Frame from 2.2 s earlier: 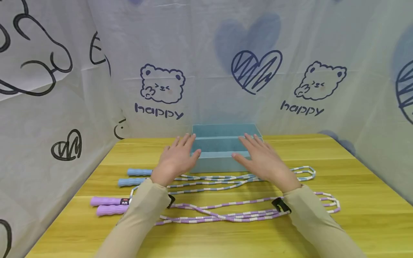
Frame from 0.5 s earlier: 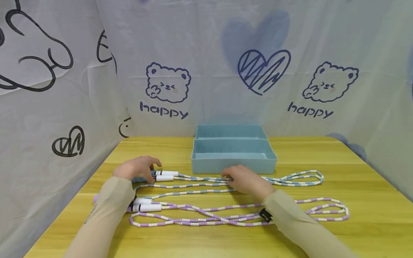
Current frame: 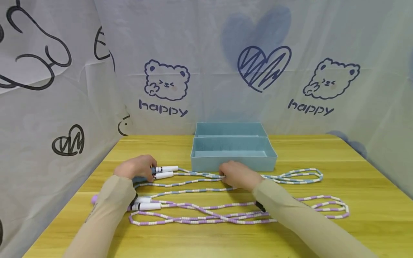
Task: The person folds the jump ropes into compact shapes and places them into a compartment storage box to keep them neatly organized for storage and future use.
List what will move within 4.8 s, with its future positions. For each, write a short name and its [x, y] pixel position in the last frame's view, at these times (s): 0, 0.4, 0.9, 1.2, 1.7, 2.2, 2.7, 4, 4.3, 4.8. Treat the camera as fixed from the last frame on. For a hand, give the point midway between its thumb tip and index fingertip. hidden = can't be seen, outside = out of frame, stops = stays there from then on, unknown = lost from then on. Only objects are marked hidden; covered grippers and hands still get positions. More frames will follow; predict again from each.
blue and white beaded jump rope: [205, 176] [209, 171] [212, 164] [214, 160] [223, 154] [221, 152] [216, 151] [203, 133] [204, 128] [221, 125]
left hand: [157, 172] [159, 169] [164, 160] [178, 155] [206, 159] [206, 159] [198, 163] [186, 150] [190, 145] [208, 142]
right hand: [222, 176] [221, 174] [227, 170] [228, 167] [222, 154] [223, 154] [229, 151] [255, 143] [266, 135] [257, 135]

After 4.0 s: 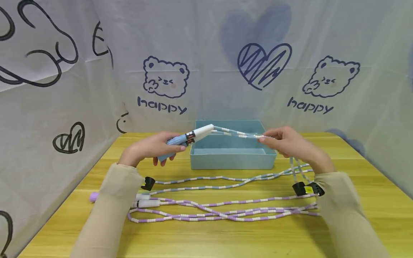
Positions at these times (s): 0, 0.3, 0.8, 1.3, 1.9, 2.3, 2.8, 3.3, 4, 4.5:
blue and white beaded jump rope: [203, 133] [205, 126] [219, 122] [234, 144] [235, 155] [233, 151] [236, 147] [233, 142] stops
left hand: [185, 148] [190, 144] [207, 141] [223, 149] [224, 160] [224, 158] [225, 157] [222, 152] stops
right hand: [255, 142] [266, 134] [257, 133] [233, 145] [226, 158] [238, 143] [250, 130] [258, 124] [222, 168] [227, 169]

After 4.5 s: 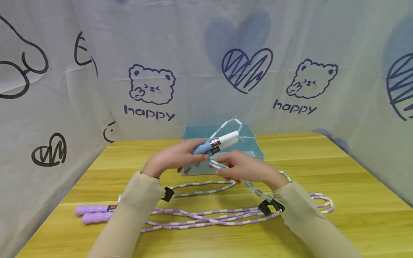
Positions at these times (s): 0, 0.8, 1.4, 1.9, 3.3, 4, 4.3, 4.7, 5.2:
blue and white beaded jump rope: [217, 145] [217, 161] [221, 165] [220, 151] [211, 156] [217, 157] [215, 158] [217, 162] [218, 161]
left hand: [209, 155] [213, 171] [214, 172] [211, 165] [215, 160] [213, 163] stops
right hand: [214, 172] [218, 153] [231, 138] [224, 155] [216, 158] [222, 152] [224, 150] [229, 143] [234, 138]

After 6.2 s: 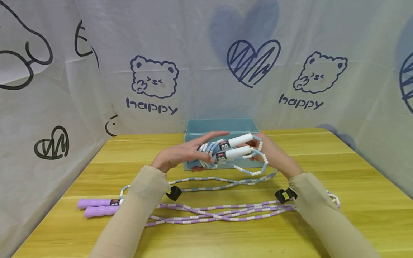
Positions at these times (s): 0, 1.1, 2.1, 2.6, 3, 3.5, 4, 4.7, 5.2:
blue and white beaded jump rope: [221, 150] [216, 134] [211, 130] [216, 133] [219, 145] [217, 146] [218, 146] [222, 150] [224, 149]
left hand: [219, 147] [214, 138] [210, 133] [213, 136] [220, 146] [219, 149] [214, 149] [215, 154] [225, 145]
right hand: [237, 147] [225, 150] [236, 156] [227, 157] [227, 146] [223, 149] [233, 148] [244, 133] [242, 136]

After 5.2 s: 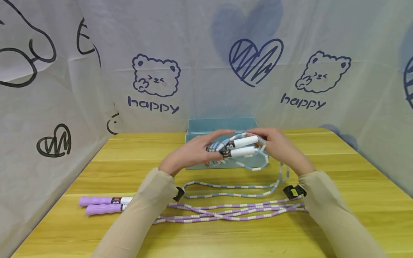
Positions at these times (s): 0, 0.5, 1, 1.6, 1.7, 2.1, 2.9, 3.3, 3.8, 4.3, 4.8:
blue and white beaded jump rope: [226, 148] [225, 143] [218, 131] [221, 140] [221, 142] [222, 148] [226, 150] [226, 152] [228, 152] [229, 152] [226, 143]
left hand: [227, 144] [225, 140] [216, 133] [217, 143] [218, 145] [221, 153] [220, 154] [222, 155] [226, 153] [231, 146] [226, 141]
right hand: [244, 136] [240, 148] [232, 158] [230, 153] [228, 150] [226, 151] [240, 142] [241, 135] [242, 133] [243, 135] [236, 146]

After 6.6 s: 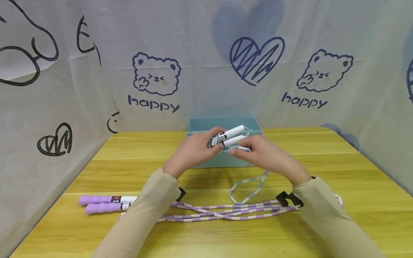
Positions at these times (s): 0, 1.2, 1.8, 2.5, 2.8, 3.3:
blue and white beaded jump rope: [223, 140] [230, 155] [232, 154] [234, 159] [234, 161] [242, 164]
left hand: [223, 139] [230, 158] [232, 155] [230, 160] [230, 162] [238, 163]
right hand: [234, 153] [233, 144] [240, 145] stops

